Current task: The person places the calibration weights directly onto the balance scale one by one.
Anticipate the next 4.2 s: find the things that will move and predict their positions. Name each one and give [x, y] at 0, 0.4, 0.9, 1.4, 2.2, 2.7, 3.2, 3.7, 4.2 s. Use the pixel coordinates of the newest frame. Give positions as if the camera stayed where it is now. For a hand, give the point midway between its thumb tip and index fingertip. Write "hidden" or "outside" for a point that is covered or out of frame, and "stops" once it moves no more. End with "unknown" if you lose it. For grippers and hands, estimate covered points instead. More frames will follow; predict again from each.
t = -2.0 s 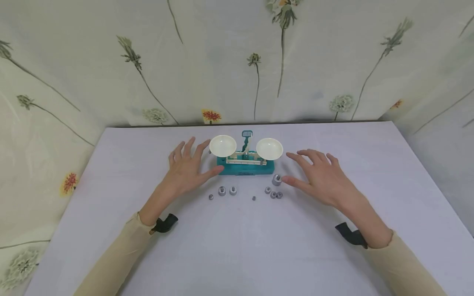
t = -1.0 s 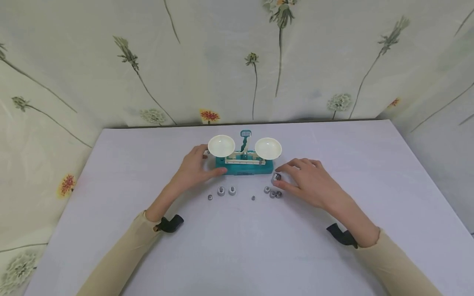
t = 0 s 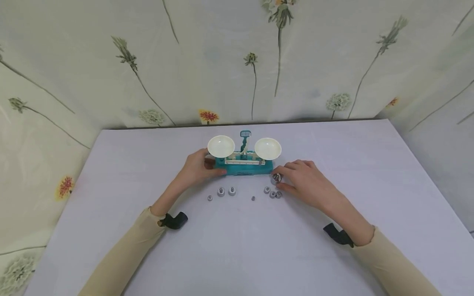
large silver calibration weight: [276, 178] [276, 178] [275, 178] [276, 178] [277, 178] [278, 176] [279, 174] [279, 171] [279, 166]
right hand: [283, 181] [282, 182] [283, 181] [282, 181] [284, 180] [286, 177] [287, 175] [287, 173] [286, 167]

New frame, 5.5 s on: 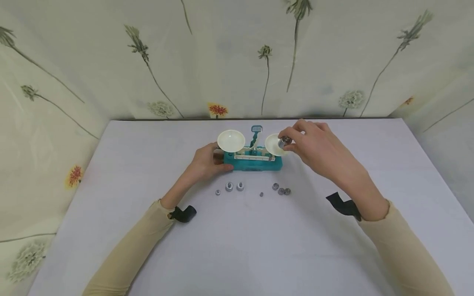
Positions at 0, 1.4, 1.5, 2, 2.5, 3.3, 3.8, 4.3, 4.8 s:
right hand: [291, 145] [283, 143] [284, 143] [283, 144] [285, 141] [289, 169] [287, 184] [285, 189] [282, 189]

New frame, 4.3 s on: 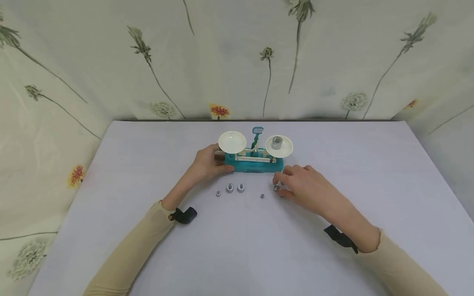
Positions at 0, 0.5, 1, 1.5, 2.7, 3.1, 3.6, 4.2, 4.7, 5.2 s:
small silver calibration weight: [276, 188] [276, 188] [275, 188] [275, 185] [281, 173] [281, 169] [283, 163] [286, 158] [286, 152] [282, 149]
right hand: [286, 190] [283, 191] [283, 189] [283, 187] [287, 175] [287, 172] [288, 166] [291, 161] [291, 156] [287, 152]

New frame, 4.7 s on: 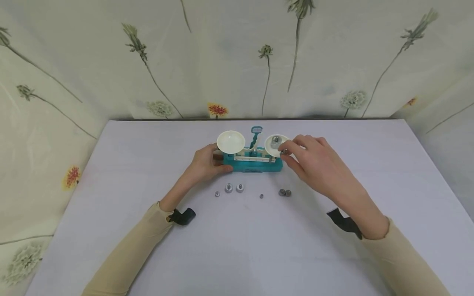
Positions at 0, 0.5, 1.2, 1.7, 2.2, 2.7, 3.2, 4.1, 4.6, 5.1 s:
small silver calibration weight: [285, 152] [282, 149] [276, 149] stops
right hand: [290, 156] [286, 152] [281, 152] [281, 153] [284, 156] [286, 160] [291, 165] [288, 188] [289, 195] [289, 195]

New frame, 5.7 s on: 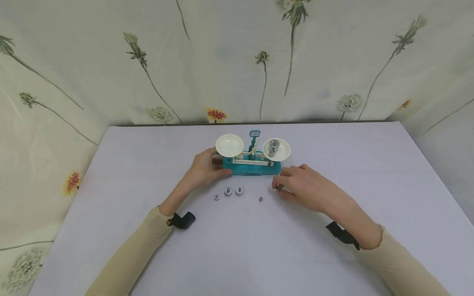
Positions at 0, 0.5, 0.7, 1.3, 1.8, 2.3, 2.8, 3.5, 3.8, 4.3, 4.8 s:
small silver calibration weight: [279, 187] [278, 186] [279, 185] [278, 183] [277, 181] [278, 178] [278, 176] [279, 171] [280, 170] [281, 166] [281, 163]
right hand: [286, 191] [286, 190] [286, 190] [285, 188] [285, 185] [285, 182] [285, 180] [286, 176] [287, 175] [287, 171] [288, 168]

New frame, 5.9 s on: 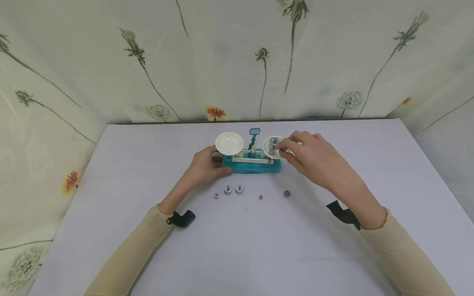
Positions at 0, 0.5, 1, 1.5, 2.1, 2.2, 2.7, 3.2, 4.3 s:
right hand: [290, 153] [288, 154] [289, 154] [290, 156] [291, 161] [292, 162] [291, 166] [290, 173] [291, 185]

